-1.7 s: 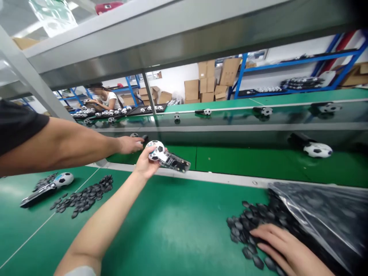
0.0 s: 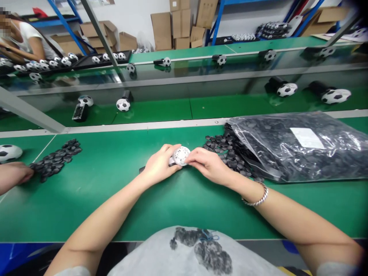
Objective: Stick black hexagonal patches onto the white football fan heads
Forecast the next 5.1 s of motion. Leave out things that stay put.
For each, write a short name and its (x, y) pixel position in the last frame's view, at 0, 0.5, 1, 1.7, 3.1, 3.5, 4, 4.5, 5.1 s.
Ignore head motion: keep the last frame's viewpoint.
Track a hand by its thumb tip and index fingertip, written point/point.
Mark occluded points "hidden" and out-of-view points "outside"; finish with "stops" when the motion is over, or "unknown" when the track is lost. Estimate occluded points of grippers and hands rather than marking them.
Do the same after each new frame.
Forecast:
left hand: (181, 166)/(181, 146) (183, 165)/(181, 146) (182, 166)/(180, 146) (180, 161)/(177, 164) (183, 161)/(182, 144) (169, 159)/(181, 147) (171, 162)/(182, 145) (184, 170)/(183, 145) (185, 166)/(184, 148)
right hand: (190, 162)/(186, 164) (187, 162)/(186, 158) (185, 167)/(183, 168) (189, 165)/(190, 161) (185, 160)/(185, 150) (197, 154)/(196, 152) (201, 153)/(196, 152) (191, 159)/(186, 160) (184, 163)/(186, 156)

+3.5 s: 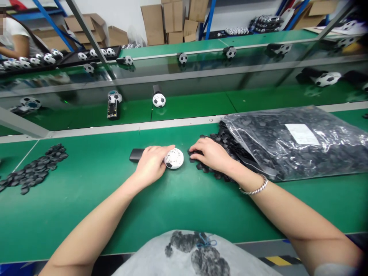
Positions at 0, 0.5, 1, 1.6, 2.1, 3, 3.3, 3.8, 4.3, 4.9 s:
left hand: (162, 162)/(174, 148) (164, 165)/(175, 146) (178, 173)/(176, 147) (179, 169)/(177, 149) (173, 174)/(178, 152) (180, 177)/(181, 155) (179, 177)/(181, 156) (177, 173)/(180, 157) (176, 173)/(179, 158) (176, 176)/(180, 157)
right hand: (191, 155)/(190, 152) (195, 154)/(190, 153) (184, 162)/(179, 164) (178, 166)/(179, 159) (193, 161)/(191, 158) (187, 162)/(182, 161) (182, 166)/(180, 167) (178, 167)/(179, 167) (176, 169)/(174, 169) (180, 169)/(176, 170)

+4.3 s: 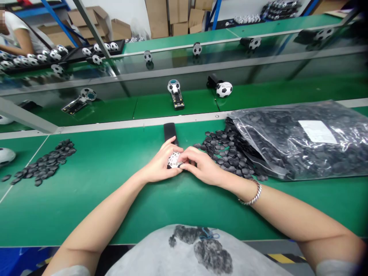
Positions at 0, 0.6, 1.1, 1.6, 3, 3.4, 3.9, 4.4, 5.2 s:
football fan with black handle: (173, 153) (174, 154) (174, 154) (175, 154) (180, 154) (180, 154) (180, 156) (182, 154) (150, 119)
right hand: (182, 166)/(180, 166) (185, 167)/(182, 167) (182, 167)/(186, 168) (183, 165)/(187, 166) (197, 150)/(197, 152) (192, 156)/(187, 156) (186, 164)/(184, 164) (182, 163)/(183, 164) (197, 153)/(197, 147)

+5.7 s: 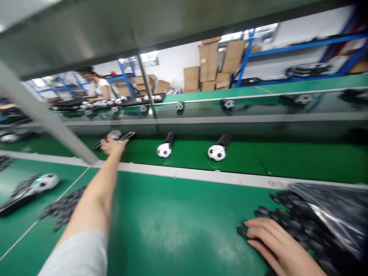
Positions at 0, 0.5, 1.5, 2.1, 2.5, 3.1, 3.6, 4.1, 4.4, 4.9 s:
football fan with black handle: (117, 139) (127, 136) (225, 258) (230, 262) (224, 251) (227, 254) (225, 249) (224, 248) (222, 246) (223, 244)
black hexagonal patch: (241, 232) (242, 231) (236, 266) (233, 265) (213, 243) hidden hidden hidden hidden hidden
left hand: (131, 135)/(121, 135) (130, 135)/(118, 123) outside/(230, 220) (231, 272)/(229, 223) (201, 233)/(229, 217) (201, 237)/(239, 234) (219, 260)/(236, 227) outside/(234, 225) outside/(233, 224) (239, 268)/(232, 225)
right hand: (253, 243)/(248, 238) (249, 242)/(245, 236) (241, 269)/(242, 271) (245, 247)/(249, 237) (254, 228)/(250, 227) (259, 241)/(247, 230) (259, 270)/(248, 261) (247, 269)/(243, 269) (245, 270)/(244, 270) (240, 264)/(245, 264)

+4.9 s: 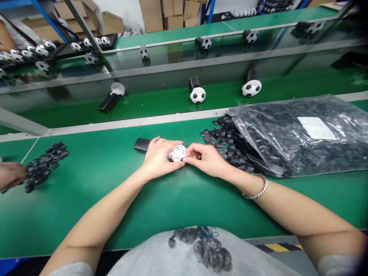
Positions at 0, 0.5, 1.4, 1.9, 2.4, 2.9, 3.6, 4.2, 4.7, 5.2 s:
football fan with black handle: (172, 152) (173, 153) (174, 149) (175, 148) (175, 147) (179, 149) stops
left hand: (184, 163)/(182, 144) (181, 167)/(184, 146) (181, 168)/(184, 145) (182, 164)/(185, 149) (185, 163)/(186, 150) (183, 164)/(188, 153) (175, 165)/(182, 147) (178, 163)/(183, 146) (177, 163)/(182, 146) (181, 164)/(182, 147)
right hand: (184, 160)/(187, 160) (190, 149)/(188, 147) (186, 160)/(185, 159) (184, 159)/(187, 159) (182, 158)/(186, 157) (186, 148)/(190, 150) (198, 144)/(198, 145) (185, 159)/(182, 160) stops

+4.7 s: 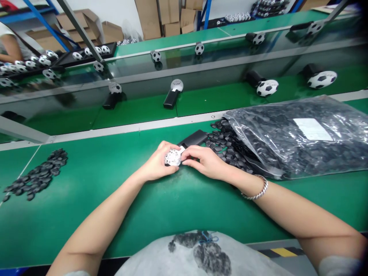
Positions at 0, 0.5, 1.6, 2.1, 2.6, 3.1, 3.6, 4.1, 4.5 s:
football fan with black handle: (179, 153) (178, 153) (172, 111) (187, 91) stops
football fan with black handle: (174, 93) (174, 93) (174, 93) (222, 74) (207, 112) (179, 149) (175, 159) stops
left hand: (176, 168)/(181, 150) (180, 168)/(181, 151) (167, 127)/(165, 116) (209, 97)/(198, 88) (171, 135)/(169, 122) (176, 160)/(174, 134) (172, 166)/(176, 142) (178, 166)/(176, 141) (182, 162)/(177, 142)
right hand: (184, 162)/(183, 162) (182, 162)/(182, 163) (208, 140)/(211, 135) (211, 137)/(208, 137) (210, 141)/(207, 142) (197, 145)/(192, 145) (194, 153)/(190, 154) (190, 157)/(187, 158) (184, 160)/(186, 159)

